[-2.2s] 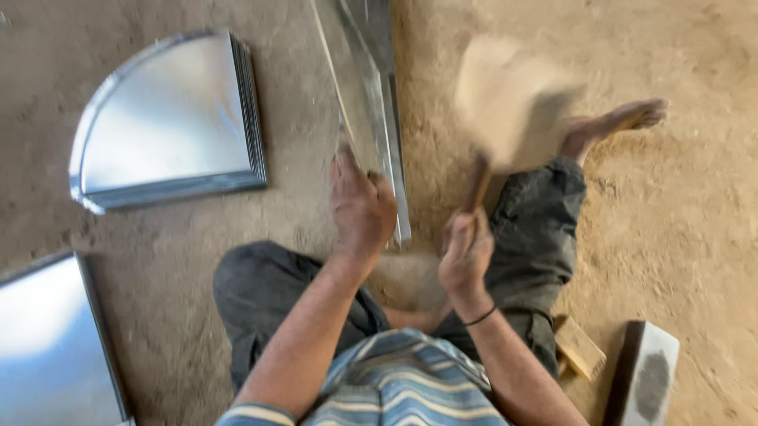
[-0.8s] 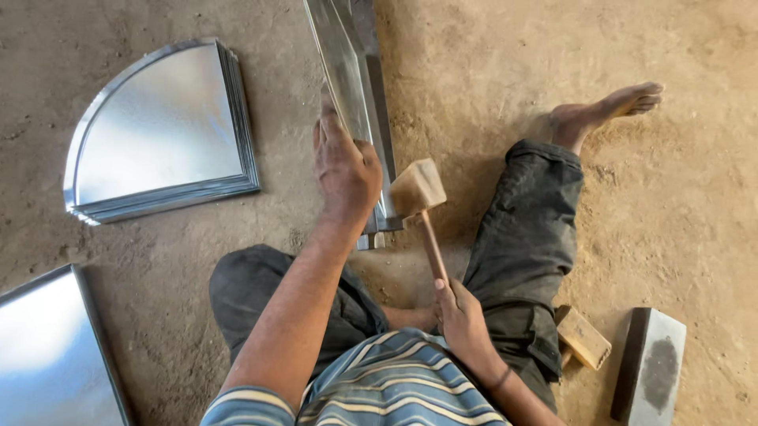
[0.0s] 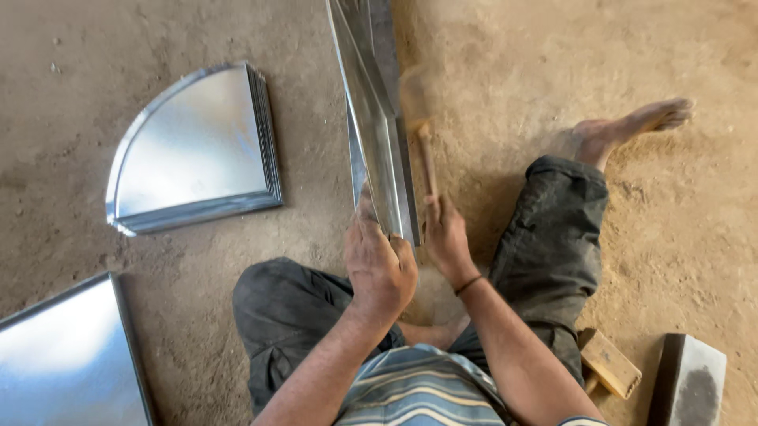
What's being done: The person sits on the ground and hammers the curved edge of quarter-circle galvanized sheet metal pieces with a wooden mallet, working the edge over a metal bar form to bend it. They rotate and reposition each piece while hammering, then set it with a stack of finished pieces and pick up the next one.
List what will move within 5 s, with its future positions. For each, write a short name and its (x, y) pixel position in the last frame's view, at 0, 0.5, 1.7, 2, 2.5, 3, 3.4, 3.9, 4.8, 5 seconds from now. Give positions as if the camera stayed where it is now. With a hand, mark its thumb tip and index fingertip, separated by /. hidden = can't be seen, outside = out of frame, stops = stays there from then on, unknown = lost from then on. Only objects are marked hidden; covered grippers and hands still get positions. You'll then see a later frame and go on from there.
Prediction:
wooden mallet: (418, 116) (443, 88) (441, 230) (478, 227) (535, 185) (444, 170) (491, 179) (475, 188) (468, 172) (444, 155)
quarter-circle galvanized sheet: (373, 118) (375, 118) (370, 115) (327, 145) (342, 230) (332, 232) (325, 227) (323, 217) (303, 201) (309, 198)
left hand: (395, 235)/(362, 188) (392, 230)/(364, 180) (375, 163)/(343, 110) (333, 212)/(292, 180) (281, 225)/(270, 219) (268, 231)/(253, 224) (263, 224)/(250, 216) (260, 214)/(242, 211) (238, 207)/(222, 180) (246, 206)/(229, 175)
right hand: (437, 195)/(431, 210) (436, 190)/(431, 206) (455, 307)/(454, 323) (469, 312)/(470, 323) (486, 240)/(489, 248) (443, 240)/(451, 243) (446, 249)/(457, 255) (448, 267)/(460, 272) (465, 256)/(470, 261) (457, 248)/(467, 258)

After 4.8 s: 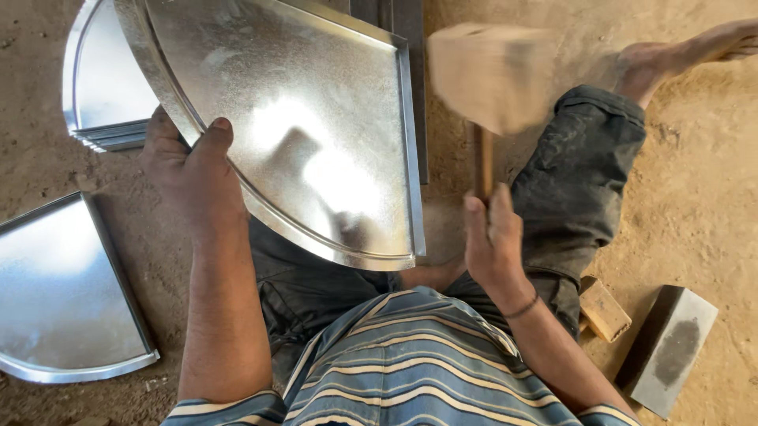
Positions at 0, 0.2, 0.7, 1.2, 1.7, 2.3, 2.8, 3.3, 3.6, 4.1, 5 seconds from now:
wooden mallet: (488, 101) (462, 78) (439, 60) (448, 143) (530, 117) (480, 78) (473, 173) (528, 205) (487, 218) (518, 210) (434, 159)
quarter-circle galvanized sheet: (296, 124) (302, 121) (302, 120) (294, 118) (331, 137) (320, 131) (321, 122) (315, 118) (312, 113) (334, 135) (295, 110)
left hand: (220, 127)/(199, 92) (230, 126)/(207, 87) (235, 132)/(216, 90) (224, 140)/(201, 102) (271, 136)/(249, 125) (258, 138)/(237, 127) (254, 129)/(237, 123) (246, 119)/(230, 117) (243, 122)/(223, 117) (283, 185)/(271, 173) (224, 118)/(217, 121)
right hand: (471, 197)/(476, 202) (464, 188)/(473, 199) (459, 152)/(469, 159) (465, 238)/(474, 242) (484, 194)/(486, 203) (457, 164)/(466, 172) (465, 258)/(476, 262) (481, 297)/(492, 303) (463, 311)/(473, 317) (488, 289)/(493, 296) (448, 252)/(457, 259)

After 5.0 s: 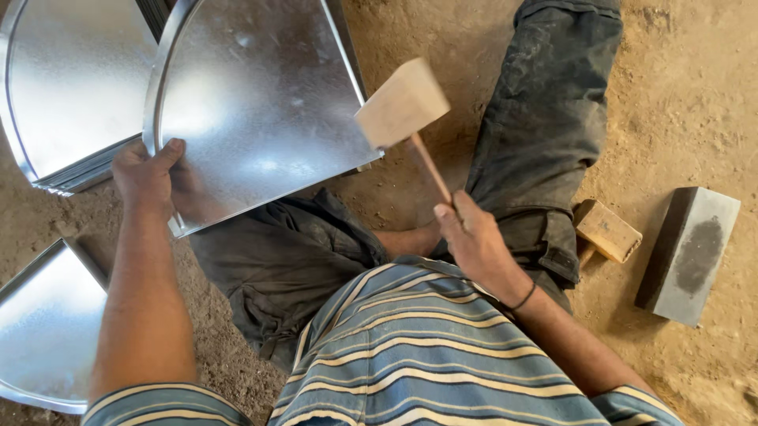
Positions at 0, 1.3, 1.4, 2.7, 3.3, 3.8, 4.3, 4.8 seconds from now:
wooden mallet: (406, 116) (446, 126) (452, 120) (472, 11) (489, 84) (432, 158) (476, 135) (493, 113)
quarter-circle galvanized sheet: (255, 101) (257, 105) (259, 98) (299, 167) (260, 124) (243, 118) (295, 105) (291, 92)
left hand: (185, 129)/(180, 134) (183, 126)/(180, 134) (185, 130)/(181, 138) (210, 187)/(196, 200) (182, 159)/(184, 166) (167, 156)/(165, 157) (223, 160)/(219, 168) (245, 164)/(239, 178)
right hand: (443, 208)/(454, 213) (465, 210)/(459, 226) (462, 209)/(455, 224) (442, 96)/(437, 117) (468, 179)/(459, 202) (444, 240)/(448, 256) (459, 205)/(455, 221) (448, 173)/(443, 188)

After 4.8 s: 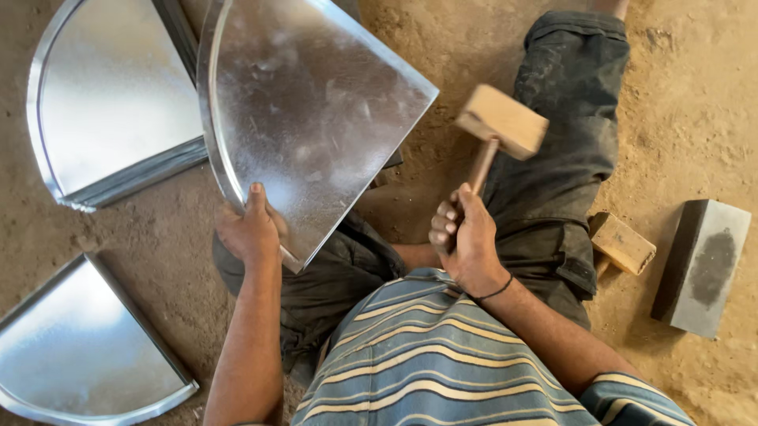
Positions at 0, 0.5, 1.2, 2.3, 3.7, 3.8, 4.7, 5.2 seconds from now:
wooden mallet: (499, 130) (441, 151) (451, 151) (451, 151) (446, 150) (436, 165) (423, 163) (475, 140)
quarter-circle galvanized sheet: (302, 112) (282, 105) (235, 129) (333, 99) (277, 124) (276, 120) (279, 123) (276, 127)
left hand: (257, 181)/(251, 195) (221, 173)/(220, 173) (177, 199)/(181, 206) (253, 137)/(242, 144) (375, 177)/(366, 129) (376, 176)/(364, 126) (382, 173)/(365, 121) (375, 177)/(359, 125)
right hand: (455, 189)/(450, 204) (434, 193)/(435, 208) (361, 199)/(383, 144) outside (467, 243)/(470, 246) (462, 242)/(471, 240) (465, 228)/(481, 233) (470, 220)/(464, 236)

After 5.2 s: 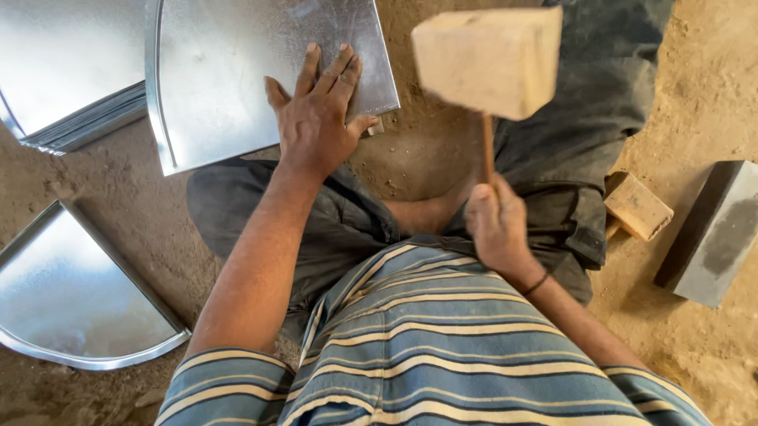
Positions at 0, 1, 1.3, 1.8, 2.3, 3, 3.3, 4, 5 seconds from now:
wooden mallet: (487, 83) (444, 78) (458, 90) (476, 97) stops
quarter-circle galvanized sheet: (261, 62) (274, 39) (283, 20) hidden (281, 291) (261, 65) (139, 227) (73, 329) (53, 277)
quarter-circle galvanized sheet: (69, 53) (69, 53) (69, 53) (69, 53) (69, 53) (69, 53) (69, 53) (69, 53) (72, 11)
left hand: (373, 124)/(356, 60) (346, 135)/(333, 67) (270, 110)/(282, 67) (189, 116)/(176, 108) (267, 158)/(256, 152) (249, 157)/(271, 142) (166, 274)/(182, 254) (184, 248)/(168, 262) (223, 84)/(214, 82)
right hand: (473, 175)/(466, 191) (451, 163)/(446, 187) (448, 153)/(435, 162) (431, 91)/(445, 57) (421, 199)/(426, 170) (366, 26)/outside (350, 81)/(354, 65) (448, 129)/(457, 120) (474, 164)/(474, 167)

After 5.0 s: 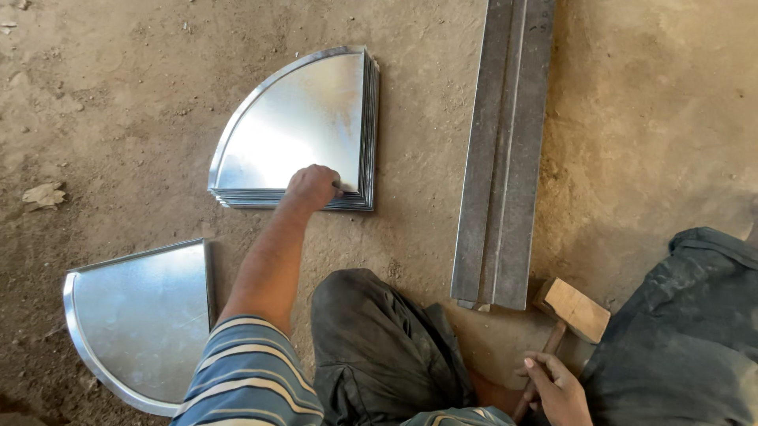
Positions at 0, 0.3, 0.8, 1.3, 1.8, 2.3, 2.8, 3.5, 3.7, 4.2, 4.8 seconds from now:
wooden mallet: (570, 316) (570, 316) (564, 311) (608, 312) (692, 327) (578, 240) (670, 324) (629, 316) (689, 331) (581, 301) (661, 401)
quarter-circle galvanized sheet: (302, 130) (301, 127) (392, 218) (460, 204) (459, 207) (439, 201) (436, 200) (453, 177) (460, 171) (461, 168) (431, 222)
left hand: (346, 191)/(339, 186) (348, 163)/(336, 164) (454, 272)/(448, 270) (463, 264)/(454, 246) (492, 251)/(465, 259) (470, 236)/(447, 248) (460, 245)/(440, 246) (414, 248)/(398, 238) (402, 246)/(399, 234) (399, 244)/(396, 232) (376, 260)/(364, 247)
right hand: (526, 350)/(523, 350) (521, 346)/(537, 340) (515, 321)/(512, 318) (537, 329)/(510, 343) (586, 316)/(549, 311) (520, 257)/(493, 281) (527, 293)/(522, 307) (544, 322)/(542, 312) (581, 322)/(575, 320) (504, 317)/(502, 318) (551, 314)/(546, 311)

